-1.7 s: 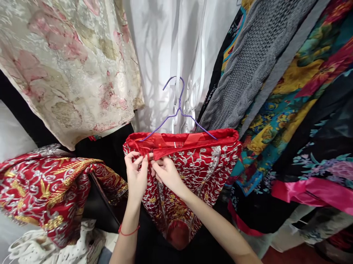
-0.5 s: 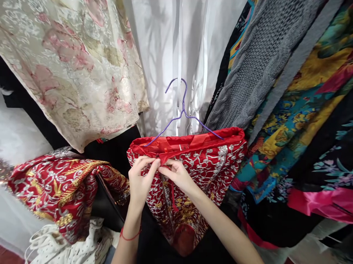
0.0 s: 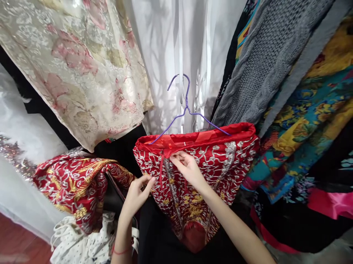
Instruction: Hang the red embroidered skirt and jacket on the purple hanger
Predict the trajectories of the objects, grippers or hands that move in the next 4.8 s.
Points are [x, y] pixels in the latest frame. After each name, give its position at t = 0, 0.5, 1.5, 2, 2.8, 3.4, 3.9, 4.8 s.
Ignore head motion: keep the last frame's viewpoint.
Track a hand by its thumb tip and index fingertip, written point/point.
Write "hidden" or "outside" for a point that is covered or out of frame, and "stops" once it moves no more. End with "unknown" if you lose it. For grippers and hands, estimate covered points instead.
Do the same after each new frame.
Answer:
red embroidered skirt: [194, 180] [196, 181] [190, 184] [187, 183] [186, 185] [187, 184] [188, 184] [190, 184]
left hand: [155, 178]/[154, 187] [153, 150]/[155, 152] [150, 148]/[153, 144] [146, 144]/[140, 143] [165, 156]/[164, 155] [149, 158]/[154, 160] [166, 164]/[164, 166] [154, 150]/[155, 152]
right hand: [171, 157]/[171, 159] [173, 151]/[170, 154] [186, 149]/[188, 141] [231, 136]/[244, 138] [162, 151]/[159, 154] [173, 143]/[171, 151] [167, 159]/[163, 159] [173, 148]/[171, 149]

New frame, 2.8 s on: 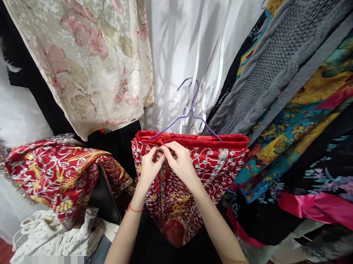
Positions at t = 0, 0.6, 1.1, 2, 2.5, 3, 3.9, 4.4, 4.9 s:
left hand: [165, 153]/[163, 152] [149, 154]/[153, 156] [167, 161]/[164, 162] [156, 146]/[156, 148] [143, 145]/[140, 145] [147, 147]/[148, 149] [155, 157]/[149, 151] [152, 146]/[151, 150] [145, 139]/[145, 144]
right hand: [164, 148]/[161, 151] [176, 141]/[171, 149] [170, 156]/[164, 155] [175, 146]/[172, 147] [185, 145]/[181, 146] [168, 148]/[169, 136] [164, 147]/[159, 143] [174, 148]/[171, 147] [181, 145]/[175, 147]

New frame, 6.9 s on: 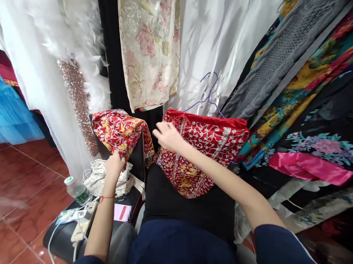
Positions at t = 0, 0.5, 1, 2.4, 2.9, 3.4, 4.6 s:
red embroidered skirt: [197, 150] [197, 150] [197, 150] [197, 150] [197, 150] [197, 150] [207, 148]
red and gold embroidered jacket: [121, 133] [131, 133] [174, 154] [168, 103] [163, 114] [160, 145] [170, 145]
left hand: [123, 157]/[118, 153] [120, 149]/[107, 137] [165, 125]/[162, 105] [158, 112]/[153, 107] [164, 109]/[155, 113] [181, 106]/[183, 94] [211, 92]/[206, 105]
right hand: [160, 134]/[156, 131] [147, 118]/[137, 111] [168, 107]/[164, 106] [187, 96]/[182, 90] unknown

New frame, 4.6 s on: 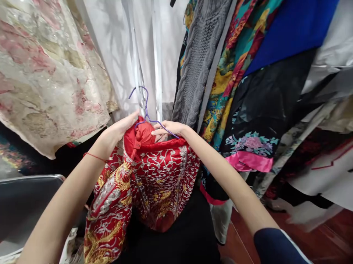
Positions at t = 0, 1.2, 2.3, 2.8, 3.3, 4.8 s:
red and gold embroidered jacket: [113, 198] [113, 183] [105, 193] [105, 183] [98, 178] [115, 171]
left hand: [146, 114]/[147, 128] [145, 183]/[130, 177] [104, 151]/[95, 144] [106, 143]/[100, 144] [100, 143]/[90, 139] [104, 142]/[98, 141]
right hand: [150, 138]/[156, 136] [170, 140]/[178, 136] [185, 121]/[186, 124] [189, 128]/[192, 127] [192, 135]/[195, 132] [197, 148]/[200, 141]

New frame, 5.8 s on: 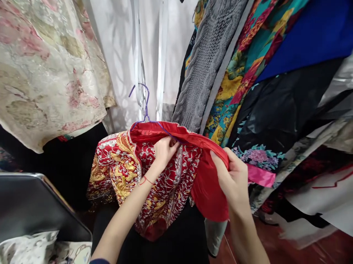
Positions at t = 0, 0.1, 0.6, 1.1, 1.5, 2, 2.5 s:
red embroidered skirt: [168, 180] [170, 179] [149, 226] stops
red and gold embroidered jacket: [126, 169] [124, 167] [154, 172] [153, 166] [149, 170] [147, 166] [145, 167]
left hand: [177, 143]/[173, 147] [175, 144]/[173, 148] [166, 164]/[167, 163] [147, 152]/[149, 153] [138, 175]/[135, 174] [140, 164]/[129, 166] [148, 139]/[145, 148]
right hand: [212, 154]/[218, 167] [200, 161]/[202, 171] [186, 144]/[183, 143] [188, 145]/[193, 154] [178, 164]/[182, 153] [174, 149]/[181, 138] [151, 126]/[150, 127]

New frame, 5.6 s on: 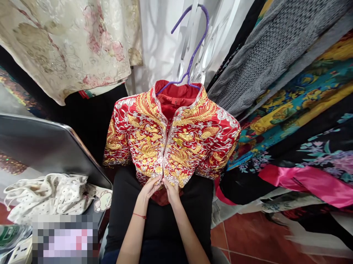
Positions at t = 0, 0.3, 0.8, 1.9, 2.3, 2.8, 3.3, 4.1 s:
right hand: [164, 179]/[170, 171] [163, 178]/[169, 170] [164, 175]/[168, 170] [159, 178]/[158, 184] [158, 176]/[160, 179] [158, 173]/[157, 179] [165, 152]/[163, 156] [165, 146]/[164, 150]

